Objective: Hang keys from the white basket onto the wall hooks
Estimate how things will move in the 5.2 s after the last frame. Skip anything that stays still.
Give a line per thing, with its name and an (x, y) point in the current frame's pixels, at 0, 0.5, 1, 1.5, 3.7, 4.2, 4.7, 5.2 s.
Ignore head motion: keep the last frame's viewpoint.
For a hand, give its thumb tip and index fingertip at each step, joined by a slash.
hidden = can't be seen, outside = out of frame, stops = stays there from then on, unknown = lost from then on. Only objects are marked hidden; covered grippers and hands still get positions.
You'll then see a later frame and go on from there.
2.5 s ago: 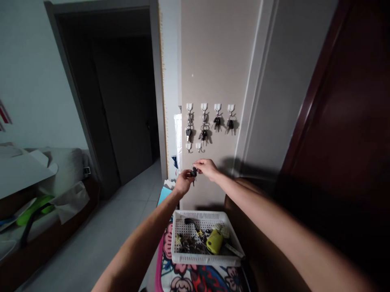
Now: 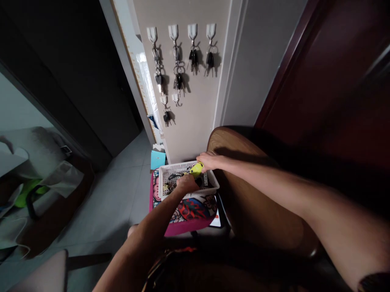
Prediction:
key ring with black remote fob: hidden (180, 176) (174, 154) (172, 153) (178, 117) stops
left hand: (198, 189)/(194, 183) (178, 180)/(179, 177) (171, 155)/(169, 155) (170, 158)/(167, 158) (181, 174)/(184, 173) (181, 181)/(184, 179) (181, 175)/(184, 173) (164, 91)/(156, 88)
right hand: (203, 174)/(200, 165) (200, 178)/(201, 168) (186, 168)/(184, 169) (190, 147)/(189, 148) (201, 165)/(200, 168) unknown

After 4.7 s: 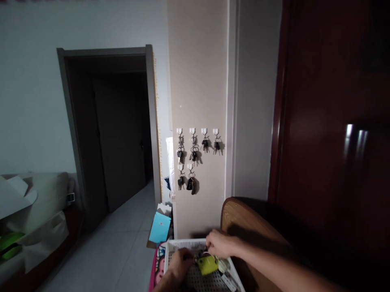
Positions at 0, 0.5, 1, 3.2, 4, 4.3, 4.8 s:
ring of splayed black-headed keys: (217, 146) (217, 146) (217, 146) (217, 146) (218, 138) (219, 138) (220, 132)
key ring with black remote fob: (191, 183) (191, 183) (191, 183) (191, 183) (191, 183) (191, 184) (188, 175)
left hand: (189, 259)/(194, 257) (181, 162)/(176, 158) (186, 148)/(185, 147) (185, 180)/(186, 179) (192, 250)/(195, 250) (189, 195)/(187, 190) unknown
right hand: (209, 241)/(207, 244) (194, 157)/(198, 156) (197, 147)/(198, 146) (215, 160)/(212, 159) (226, 131)/(224, 131) (226, 132)/(223, 131) (228, 127)/(225, 126)

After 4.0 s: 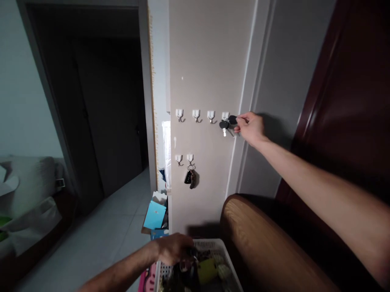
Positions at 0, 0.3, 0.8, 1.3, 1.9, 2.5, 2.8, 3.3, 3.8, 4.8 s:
ring of splayed black-headed keys: (227, 124) (228, 125) (231, 116) (198, 209) hidden hidden hidden hidden hidden hidden
key ring with black remote fob: (190, 177) (190, 178) (187, 169) (183, 158) hidden hidden hidden hidden hidden hidden
left hand: (190, 258)/(193, 258) (187, 190)/(184, 184) unknown
right hand: (239, 116)/(236, 116) (239, 117)/(234, 116) (243, 110)/(238, 108) (211, 191)/(205, 193) (212, 259)/(215, 266) (193, 236)/(198, 246) (199, 253)/(202, 254) (198, 252)/(205, 261) (209, 261)/(201, 261) (211, 261)/(211, 266)

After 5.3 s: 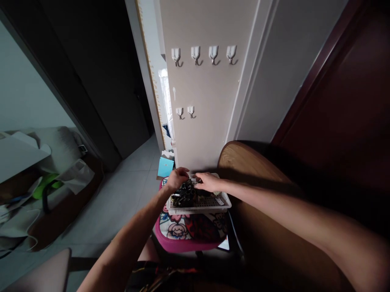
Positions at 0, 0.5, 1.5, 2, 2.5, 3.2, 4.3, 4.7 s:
thick bunch of black-headed keys: hidden hidden (192, 171) (195, 167) (183, 103) (175, 73) (177, 78) (177, 78)
left hand: (188, 180)/(190, 173) (190, 173)/(188, 167) (184, 167)/(184, 168) (187, 165)/(185, 161) (179, 116)/(178, 108) (171, 88)/(170, 78) (186, 192)/(192, 187) (188, 192)/(193, 188)
right hand: (196, 186)/(193, 180) (195, 178)/(193, 176) (196, 168)/(195, 167) (199, 159)/(198, 161) (185, 95)/(184, 97) (179, 65)/(178, 67) (203, 193)/(198, 190) (203, 192)/(196, 189)

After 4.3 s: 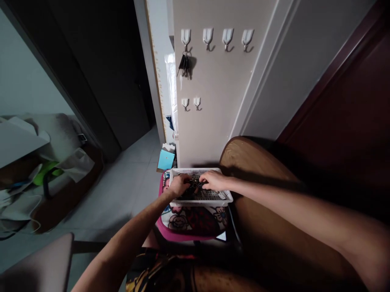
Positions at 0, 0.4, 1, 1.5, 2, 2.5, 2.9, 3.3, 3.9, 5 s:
ring of splayed black-headed keys: hidden hidden (201, 174) (196, 165) (195, 160) (205, 159) (204, 148) (202, 84) (206, 65) (205, 66)
left hand: (188, 185)/(193, 180) (190, 185)/(195, 182) (200, 183)/(200, 172) (198, 168)/(198, 167) (198, 164)/(197, 162) (193, 162)/(197, 153) (203, 150)/(205, 142) (198, 103)/(199, 83) (199, 87)/(203, 69) (186, 184)/(190, 179)
right hand: (205, 187)/(200, 184) (205, 186)/(198, 183) (202, 168)/(198, 167) (203, 166)/(197, 165) (202, 162)/(200, 161) (205, 153)/(205, 154) (207, 139)/(208, 141) (206, 73)/(206, 74) (209, 54)/(208, 54) (208, 187)/(202, 183)

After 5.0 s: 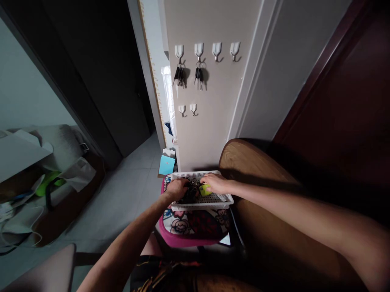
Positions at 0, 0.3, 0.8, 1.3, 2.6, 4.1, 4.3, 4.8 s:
black key bunch with metal clip and large ring: hidden hidden hidden hidden (209, 136) (214, 87) stops
left hand: (187, 188)/(190, 183) (191, 184)/(190, 182) (194, 183)/(193, 181) (195, 179)/(195, 180) (205, 128)/(205, 125) (184, 181)/(189, 177) (183, 185)/(189, 180) (188, 184)/(190, 180)
right hand: (208, 190)/(202, 186) (209, 188)/(203, 188) (210, 189)/(205, 188) (207, 185)/(208, 187) (208, 125)/(205, 130) (209, 187)/(206, 186) stops

